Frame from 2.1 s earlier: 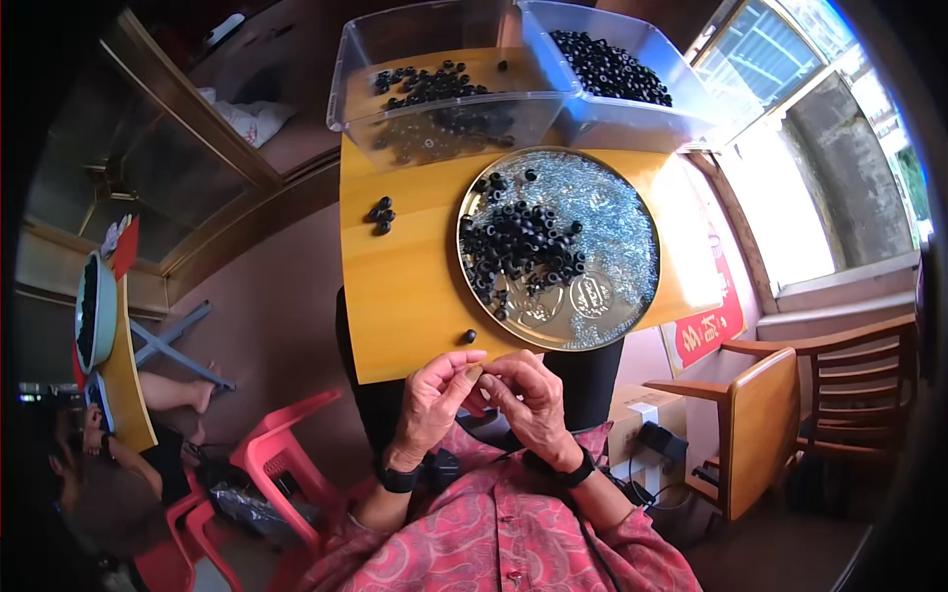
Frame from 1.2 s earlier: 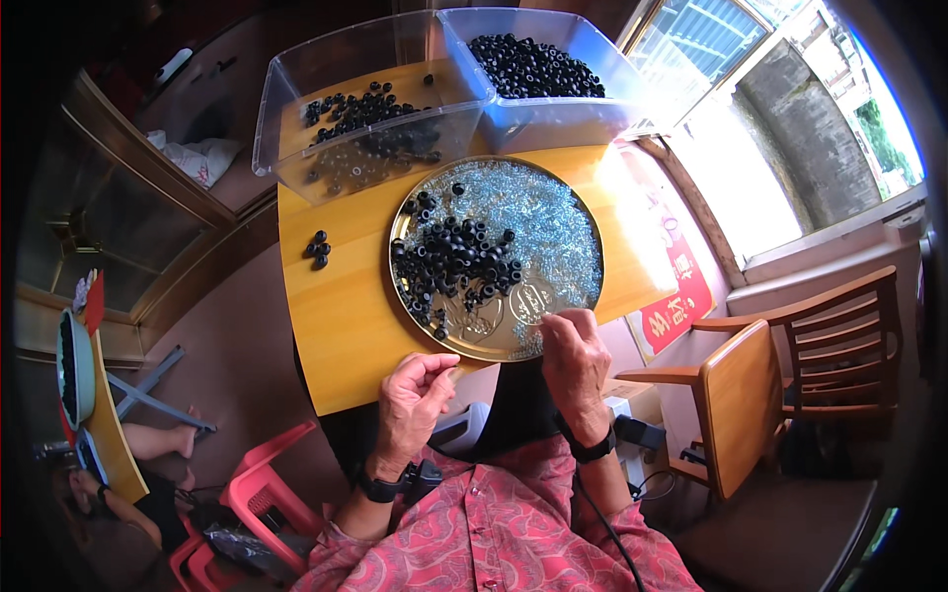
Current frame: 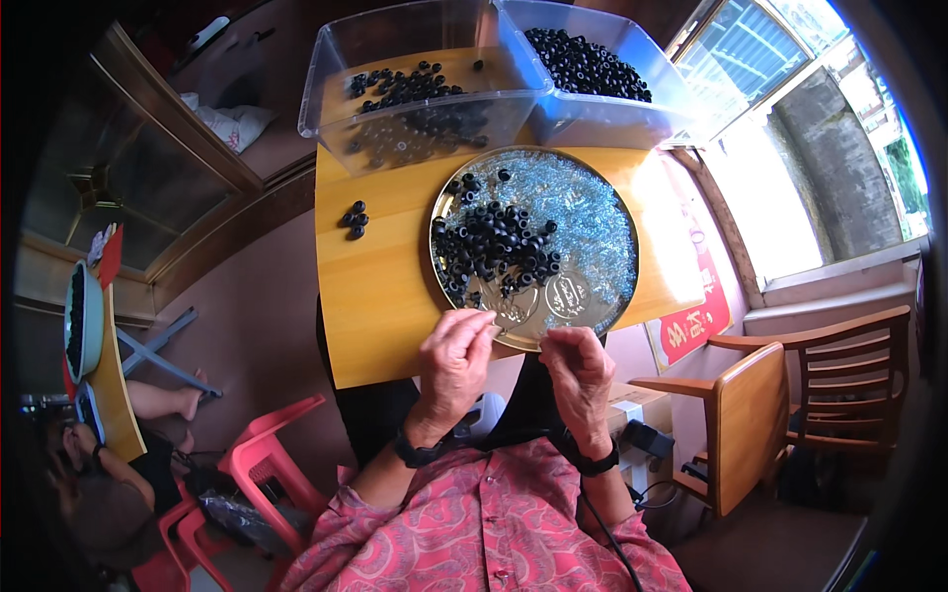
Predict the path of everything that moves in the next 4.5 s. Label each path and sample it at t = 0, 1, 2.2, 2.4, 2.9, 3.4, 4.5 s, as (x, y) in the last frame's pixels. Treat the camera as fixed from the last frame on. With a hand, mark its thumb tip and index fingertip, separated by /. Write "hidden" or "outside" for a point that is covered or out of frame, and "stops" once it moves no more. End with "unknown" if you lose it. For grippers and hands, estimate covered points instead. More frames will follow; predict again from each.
black plastic cap: hidden (468, 349) (489, 386) (489, 386) (478, 371) (475, 366) (473, 364)
black plastic ring piece: hidden (504, 335) (504, 335) (504, 335) (499, 334) hidden (521, 348)
small clear blue plastic insert: hidden (532, 348) (492, 384) (488, 380) (478, 371) (474, 366) (472, 364)
left hand: (490, 327)/(491, 313) (461, 351)/(471, 337) (482, 380)/(495, 375) (481, 380)/(497, 377) (465, 364)/(484, 357) (460, 360)/(479, 351) (458, 359)/(474, 350)
right hand: (547, 346)/(552, 336) (532, 357)/(537, 349) (492, 393)/(504, 388) (490, 390)/(501, 386) (519, 352)/(509, 329) (518, 347)/(515, 335) (530, 350)/(528, 340)

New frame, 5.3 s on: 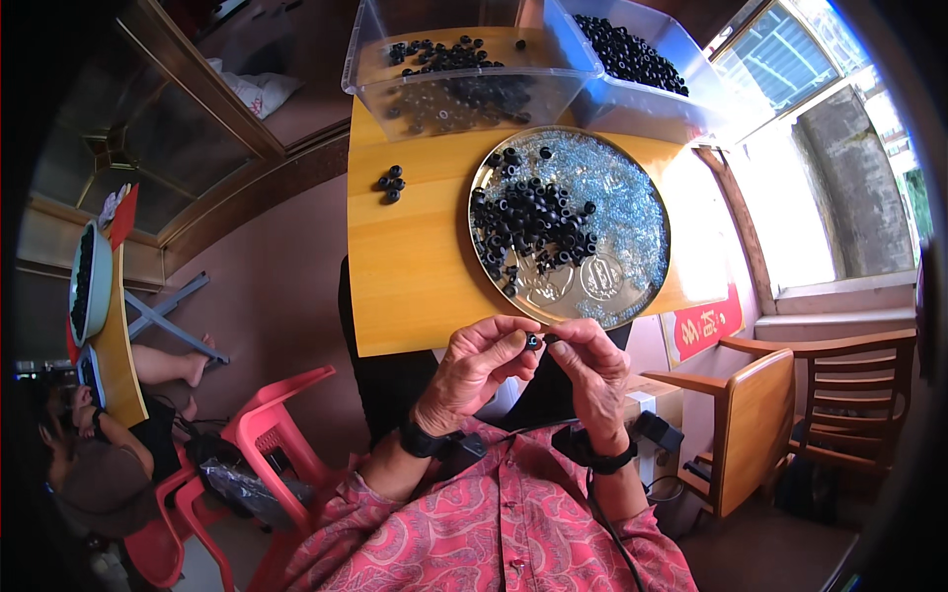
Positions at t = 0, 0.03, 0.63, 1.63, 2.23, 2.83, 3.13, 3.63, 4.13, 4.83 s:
black plastic ring piece: (550, 339) (550, 339) (541, 341) (543, 347) (542, 350) (541, 352) (540, 353) (539, 355) (539, 357) (529, 357)
right hand: (554, 347)/(554, 330) (553, 348)/(553, 330) (543, 350)/(548, 335) (546, 354)/(548, 341) (544, 353)/(550, 342) (542, 355)/(551, 343) (542, 358)/(551, 344) (540, 363)/(548, 343) stops

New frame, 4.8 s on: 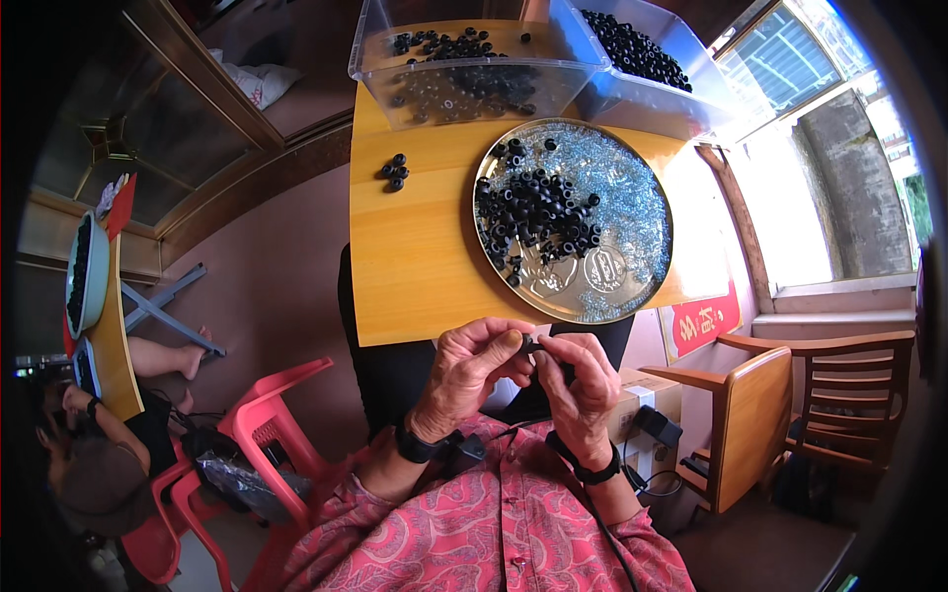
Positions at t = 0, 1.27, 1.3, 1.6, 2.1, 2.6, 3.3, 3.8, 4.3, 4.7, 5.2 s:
black plastic cap: (527, 343) (528, 346) (527, 345) (520, 348) hidden hidden (499, 352) (494, 347) (485, 348) (480, 348) (476, 332)
black plastic ring piece: (535, 346) (533, 348) (533, 348) (524, 349) hidden hidden hidden hidden (491, 343) (486, 343) (479, 330)
left hand: (512, 331)/(530, 325) (514, 337)/(527, 327) (513, 338)/(526, 327) (511, 339)/(520, 325) (521, 357)/(523, 339) (514, 358)/(519, 339) (490, 356)/(511, 335) (475, 353)/(498, 332) (467, 347)/(498, 323) (458, 345)/(492, 321) (462, 340)/(486, 315)
right hand: (541, 356)/(548, 338) (538, 358)/(544, 336) (538, 358)/(543, 337) (530, 356)/(535, 337) (515, 367)/(524, 345) (516, 368)/(521, 350) (465, 382)/(492, 315) (453, 374)/(486, 317) (456, 393)/(495, 312) (459, 391)/(497, 310) (487, 363)/(507, 324)

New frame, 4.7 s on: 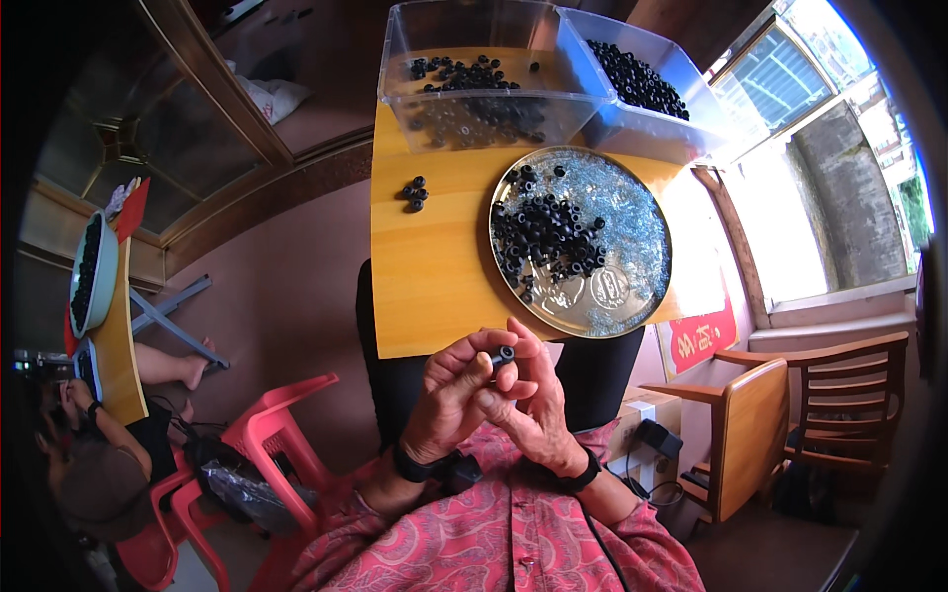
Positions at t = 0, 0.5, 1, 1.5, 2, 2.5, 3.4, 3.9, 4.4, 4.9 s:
black plastic cap: (499, 358) (495, 343) (510, 349) (524, 355) stops
black plastic ring piece: (505, 354) (498, 342) (515, 349) (530, 356) stops
left hand: (479, 355)/(510, 334) (482, 351)/(503, 328) (506, 357)/(514, 344) (511, 352)/(525, 339) (512, 348)/(524, 339) (512, 342)/(526, 341) unknown
right hand: (478, 399)/(512, 324) (503, 373)/(525, 336) (512, 376)/(519, 354) (528, 367)/(535, 346) (532, 368)/(537, 347) (537, 369)/(541, 350) unknown

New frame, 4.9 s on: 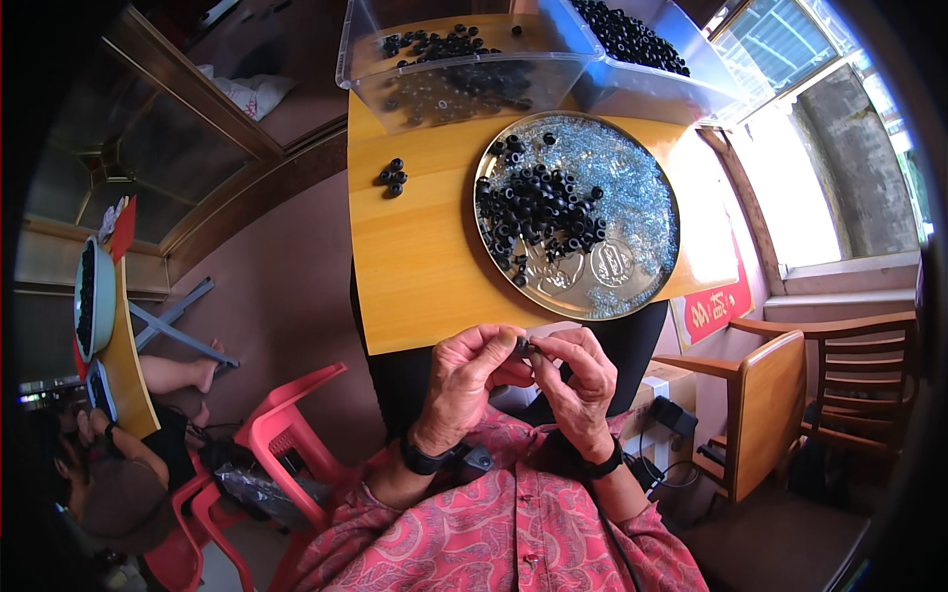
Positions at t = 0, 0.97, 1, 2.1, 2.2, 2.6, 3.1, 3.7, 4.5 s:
black plastic cap: (521, 346) (521, 350) (521, 350) (523, 350) (523, 351) (522, 353) (515, 360) (514, 357) (496, 343)
left hand: (504, 335)/(520, 334) (509, 336)/(520, 336) (509, 335)/(520, 336) (513, 349)/(517, 336) (511, 349)/(518, 338) (512, 352)/(516, 340) (524, 365)/(520, 348) (505, 369)/(526, 354) (485, 345)/(505, 331)
right hand: (535, 358)/(537, 338) (534, 361)/(536, 346) (534, 362)/(536, 346) (535, 366)/(537, 344) (535, 367)/(537, 345) (531, 366)/(534, 349) (526, 374)/(530, 361) (475, 379)/(504, 324) (457, 351)/(484, 324)

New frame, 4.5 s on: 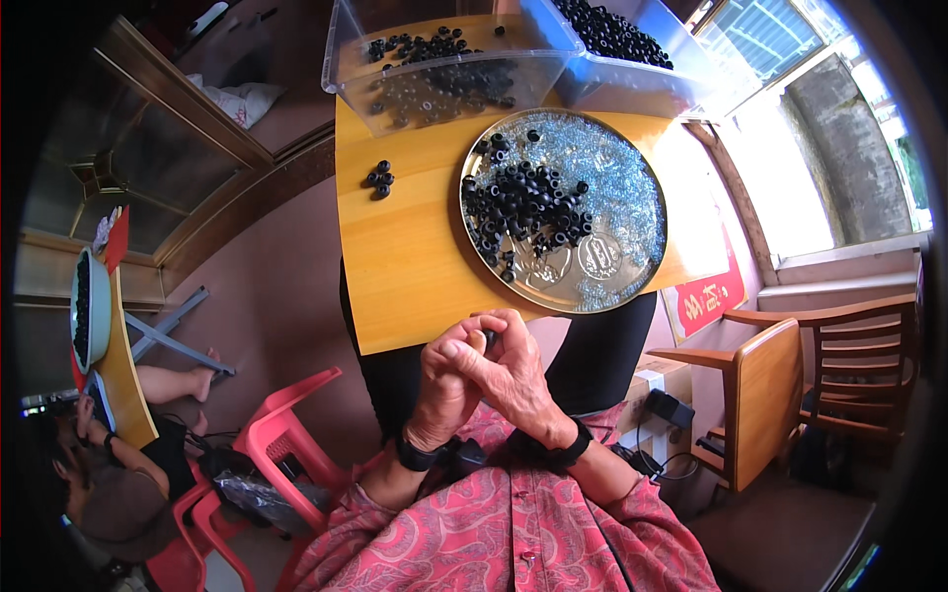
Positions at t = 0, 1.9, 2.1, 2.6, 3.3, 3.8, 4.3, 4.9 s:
black plastic cap: (487, 339) (523, 307) (529, 290) hidden hidden hidden hidden hidden
left hand: (476, 341)/(497, 327) (514, 309)/(524, 293) (523, 292)/(529, 281) (529, 281)/(535, 268) (531, 297)/(531, 278) (533, 306)/(532, 279) (532, 291)/(528, 275) (531, 298)/(532, 284)
right hand: (449, 348)/(475, 321) (534, 321)/(543, 311) (543, 300)/(548, 293) (545, 282)/(546, 278) (523, 286)/(511, 253) (512, 279)/(502, 249) (515, 276)/(497, 274) (528, 266)/(503, 262)

